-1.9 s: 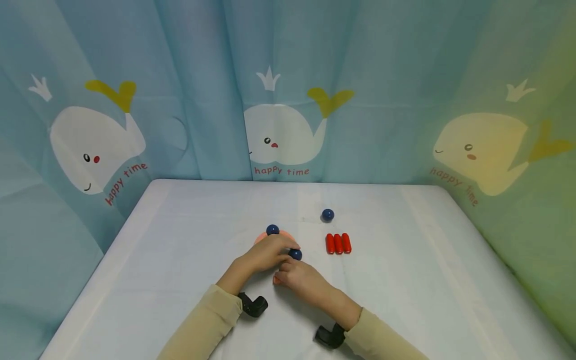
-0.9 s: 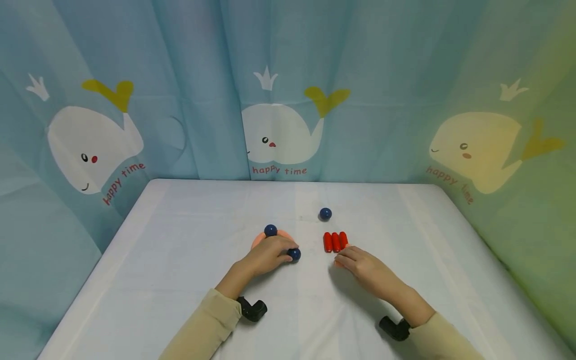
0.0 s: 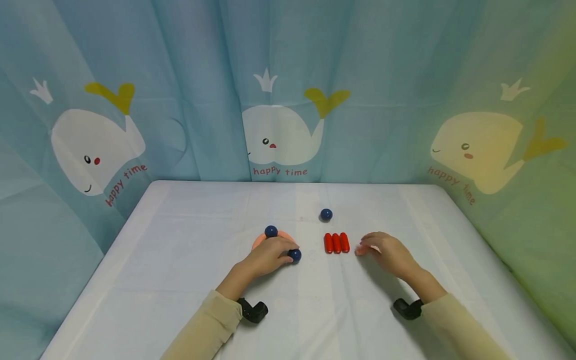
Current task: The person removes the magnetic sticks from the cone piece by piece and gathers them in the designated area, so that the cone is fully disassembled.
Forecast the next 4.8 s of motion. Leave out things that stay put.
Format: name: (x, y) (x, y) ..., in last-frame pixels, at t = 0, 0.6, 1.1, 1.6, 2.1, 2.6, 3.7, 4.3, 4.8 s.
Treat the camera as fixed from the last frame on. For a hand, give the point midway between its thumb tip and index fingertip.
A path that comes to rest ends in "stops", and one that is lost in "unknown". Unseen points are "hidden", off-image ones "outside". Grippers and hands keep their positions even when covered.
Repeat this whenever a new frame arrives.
curved pink magnetic stick: (362, 249) (363, 245) (354, 242) stops
blue magnetic ball: (294, 256) (294, 255) (294, 255) (294, 255) (294, 255) (293, 255) (297, 257) (339, 216) (342, 214)
left hand: (307, 255) (284, 250) (283, 249) (271, 244) (281, 240) (300, 239) stops
right hand: (375, 248) (376, 239) (366, 236) (365, 236) (340, 240) (310, 252) (308, 256) (349, 219) (352, 213)

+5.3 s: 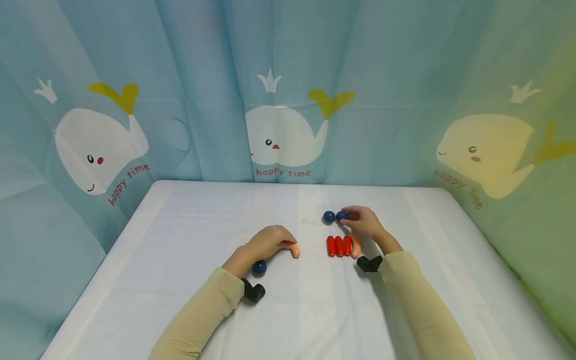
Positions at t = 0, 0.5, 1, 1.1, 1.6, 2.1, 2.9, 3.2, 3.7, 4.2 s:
curved pink magnetic stick: (293, 248) (294, 248) (294, 247) (294, 247) (289, 244) (294, 250) (297, 251) (316, 244) (352, 241) (370, 245)
blue magnetic ball: hidden hidden hidden hidden (271, 237) (278, 240) (281, 243) (280, 241) (282, 242) (284, 244)
left hand: (305, 244) (305, 244) (305, 244) (305, 244) (284, 232) (288, 238) (293, 242) (292, 242) (295, 242) (297, 243)
right hand: (352, 217) (352, 217) (354, 219) (355, 218) (352, 212) (314, 236) (304, 249) (323, 240) (360, 237) (379, 240)

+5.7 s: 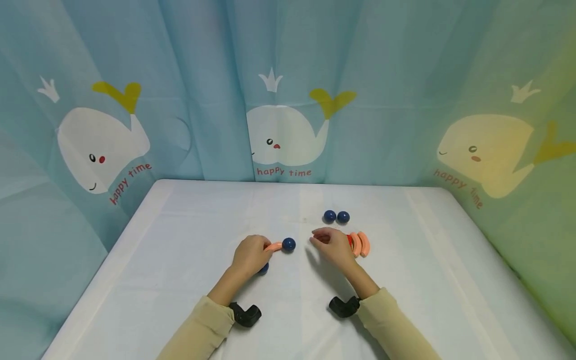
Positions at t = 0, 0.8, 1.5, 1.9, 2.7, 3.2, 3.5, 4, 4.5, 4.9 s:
blue magnetic ball: (289, 244) (290, 244) (317, 228) (357, 216) stops
curved pink magnetic stick: (274, 247) (274, 247) (275, 247) (275, 246) (275, 247) (274, 247) (275, 247) (271, 248) (277, 250) (289, 252)
blue magnetic ball: (263, 268) (263, 268) hidden hidden hidden (262, 268) (262, 268) (261, 266) (263, 259) (272, 253)
left hand: (285, 251) (285, 249) (288, 249) (287, 249) (287, 248) (286, 248) (285, 248) (277, 258) (277, 264) (288, 255)
right hand: (322, 237) (299, 246) (328, 228) (366, 216) (368, 218) (367, 219) (366, 219) (370, 213) (333, 229) (309, 249)

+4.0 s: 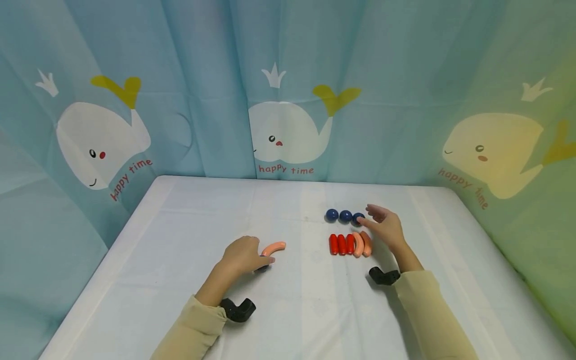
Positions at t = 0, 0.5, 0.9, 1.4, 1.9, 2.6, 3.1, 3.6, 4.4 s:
curved pink magnetic stick: (273, 247) (279, 250) (291, 251) (294, 248) (311, 243) (379, 236) (380, 241) stops
blue magnetic ball: (262, 265) (264, 259) (273, 252) (278, 250) (274, 251) (291, 239) (309, 220) (314, 213) (320, 214)
left hand: (278, 258) (278, 263) (289, 254) (294, 251) (291, 251) (306, 240) (322, 220) (328, 212) (333, 213)
right hand: (373, 212) (335, 229) (310, 249) (304, 251) (320, 245) (389, 236) stops

